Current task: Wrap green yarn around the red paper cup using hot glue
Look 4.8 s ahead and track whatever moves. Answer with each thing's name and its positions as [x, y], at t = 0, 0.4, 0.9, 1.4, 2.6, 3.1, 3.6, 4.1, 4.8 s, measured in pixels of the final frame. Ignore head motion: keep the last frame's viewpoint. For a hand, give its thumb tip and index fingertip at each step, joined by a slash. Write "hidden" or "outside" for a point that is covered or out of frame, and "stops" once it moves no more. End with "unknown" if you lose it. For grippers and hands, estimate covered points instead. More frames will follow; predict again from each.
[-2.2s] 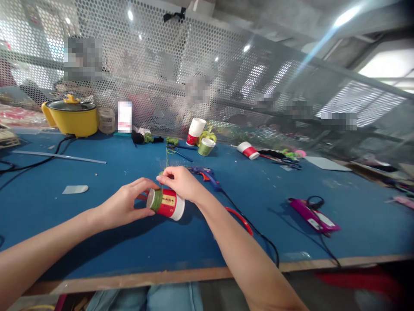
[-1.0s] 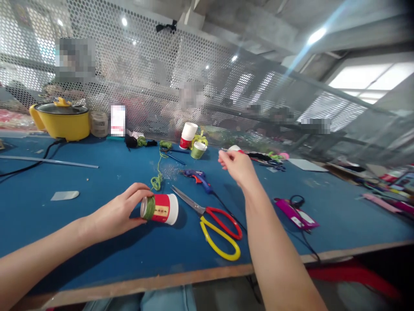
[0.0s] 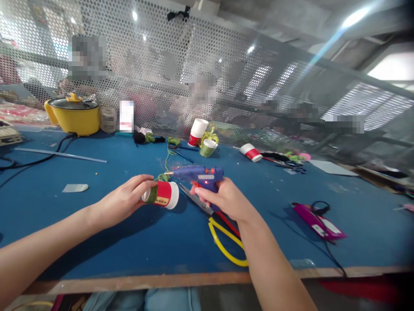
blue hot glue gun: [204, 176] [195, 188] [194, 191] [193, 193] [197, 187] [197, 191] [195, 193] [196, 186] [211, 167]
left hand: [145, 197]/[157, 186] [146, 197]/[157, 184] [146, 197]/[157, 185] [146, 198]/[155, 185] [141, 195]/[158, 193] [143, 195]/[157, 191] [145, 195]/[156, 188] [144, 196]/[158, 194] [146, 200]/[156, 191]
right hand: [194, 189]/[193, 192] [186, 199]/[189, 204] [185, 201]/[191, 207] [185, 202]/[191, 209] [188, 197]/[191, 202] [188, 201]/[190, 204] [187, 204]/[192, 209] [187, 196]/[191, 203] [206, 169]/[210, 178]

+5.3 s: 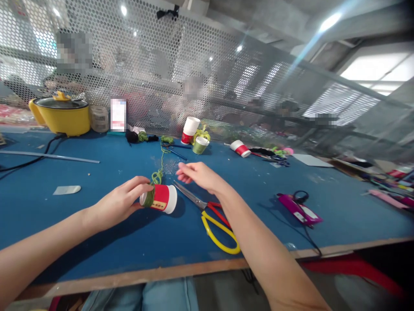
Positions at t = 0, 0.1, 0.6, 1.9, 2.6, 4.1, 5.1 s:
red and white paper cup with green wrapping: [160, 198] [160, 199] [162, 200] [163, 203] [164, 205] [165, 207] [165, 209]
left hand: [142, 199]/[152, 191] [142, 199]/[153, 192] [144, 201]/[156, 193] [151, 211]/[156, 191] [148, 209]/[158, 198] [146, 208]/[163, 200] [145, 210]/[160, 202]
right hand: [177, 165]/[179, 177] [162, 167]/[163, 184] [158, 169]/[162, 175] [152, 177]/[158, 183] [153, 180]/[157, 186] [151, 182]/[157, 187] [204, 148]/[207, 155]

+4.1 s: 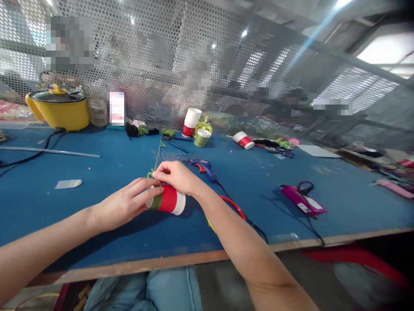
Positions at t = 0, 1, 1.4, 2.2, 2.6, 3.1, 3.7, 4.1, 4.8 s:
red and white paper cup with green wrapping: [167, 199] [166, 201] [163, 193] [160, 189] [162, 192] stops
blue hot glue gun: [203, 166] [203, 166] [203, 166] [203, 166] [204, 167] [201, 155] [192, 177] stops
green yarn strand: [153, 174] [158, 162] stops
left hand: [148, 200]/[165, 192] [147, 203]/[161, 194] [145, 196]/[157, 186] [142, 191]/[155, 184] [146, 201]/[158, 189] [146, 196]/[155, 180] [145, 192]/[153, 179] [145, 193]/[152, 181] [142, 192]/[155, 185]
right hand: [152, 174]/[158, 180] [206, 138]/[209, 146] [183, 202]/[178, 196] [210, 156]/[208, 157] [202, 175]/[207, 175] [196, 170]/[196, 170] [183, 190]/[189, 193] [183, 190]/[187, 192] [185, 189]/[186, 190]

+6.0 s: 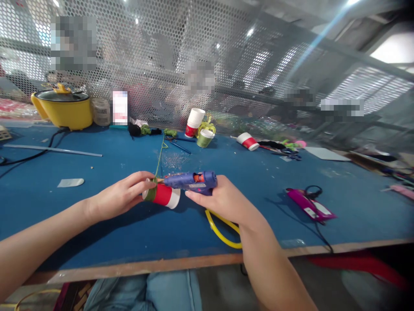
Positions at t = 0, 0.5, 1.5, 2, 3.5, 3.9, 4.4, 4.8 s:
red and white paper cup with green wrapping: [162, 194] [161, 194] [162, 188] [162, 188] [174, 207] [169, 199] [167, 194] [164, 192]
blue hot glue gun: [197, 181] [196, 186] [209, 151] [205, 157] stops
green yarn strand: [159, 162] [159, 162] [159, 162] [159, 162] [162, 170] [167, 153] [165, 157] [165, 157]
left hand: [143, 192]/[156, 188] [144, 192]/[156, 185] [140, 190]/[155, 184] [141, 190]/[155, 186] [153, 209]/[165, 206] [148, 199]/[162, 196] [144, 193]/[159, 190] [146, 195]/[158, 184]
right hand: [187, 192]/[189, 194] [187, 196]/[192, 200] [201, 164]/[207, 169] [206, 159]/[209, 165] [160, 148]/[163, 153] [167, 132]/[174, 135] [150, 168]/[153, 182] [161, 157]/[165, 165]

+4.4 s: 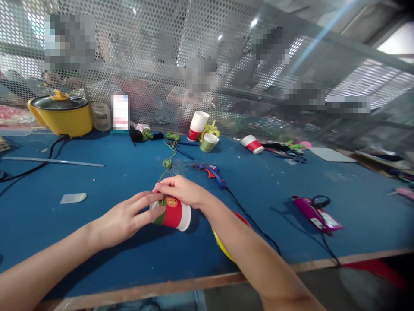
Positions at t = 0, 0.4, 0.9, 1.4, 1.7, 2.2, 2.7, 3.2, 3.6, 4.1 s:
green yarn strand: [168, 165] [168, 165] [167, 166] [167, 165] [168, 165] [167, 165] [167, 166] [166, 166] [159, 182] [150, 169]
left hand: [148, 212]/[164, 209] [150, 212]/[162, 201] [154, 221]/[162, 205] [155, 217]/[162, 198] [154, 217]/[161, 201] [153, 218]/[162, 204] [153, 218]/[163, 206] [150, 219]/[169, 209] [151, 220]/[169, 213] [151, 219]/[169, 214]
right hand: [153, 185]/[157, 198] [164, 172]/[168, 179] [161, 172]/[166, 180] [159, 176]/[163, 184] [158, 179]/[162, 188] [157, 184]/[163, 192] [158, 186]/[162, 193] [156, 187]/[160, 194] [153, 174]/[158, 180] [137, 151]/[140, 158]

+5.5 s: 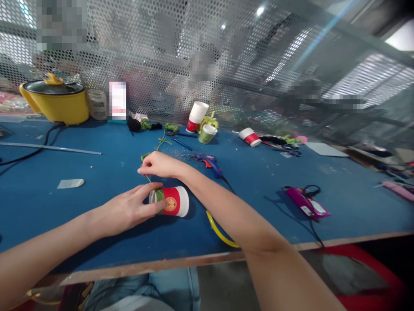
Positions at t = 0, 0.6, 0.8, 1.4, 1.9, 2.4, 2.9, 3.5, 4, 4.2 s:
red and white paper cup with green wrapping: [169, 200] [169, 199] [168, 197] [161, 184] [160, 184] [161, 185] [162, 188] stops
blue hot glue gun: [209, 162] [208, 160] [208, 160] [200, 164] [195, 176] stops
left hand: [150, 208]/[165, 203] [151, 205]/[163, 189] [150, 201]/[162, 189] [144, 186]/[155, 177] [145, 187]/[154, 174] [145, 187]/[154, 175] [143, 188]/[155, 180] [141, 189]/[157, 184] [143, 189]/[156, 184] [145, 190]/[156, 182]
right hand: [139, 172]/[148, 177] [209, 168]/[211, 168] [209, 167]/[209, 165] [191, 177]/[187, 179] [187, 185]/[188, 190] [187, 187]/[188, 191] [187, 184]/[188, 188] [188, 184]/[188, 188] [188, 184]/[188, 188] [188, 186]/[192, 192]

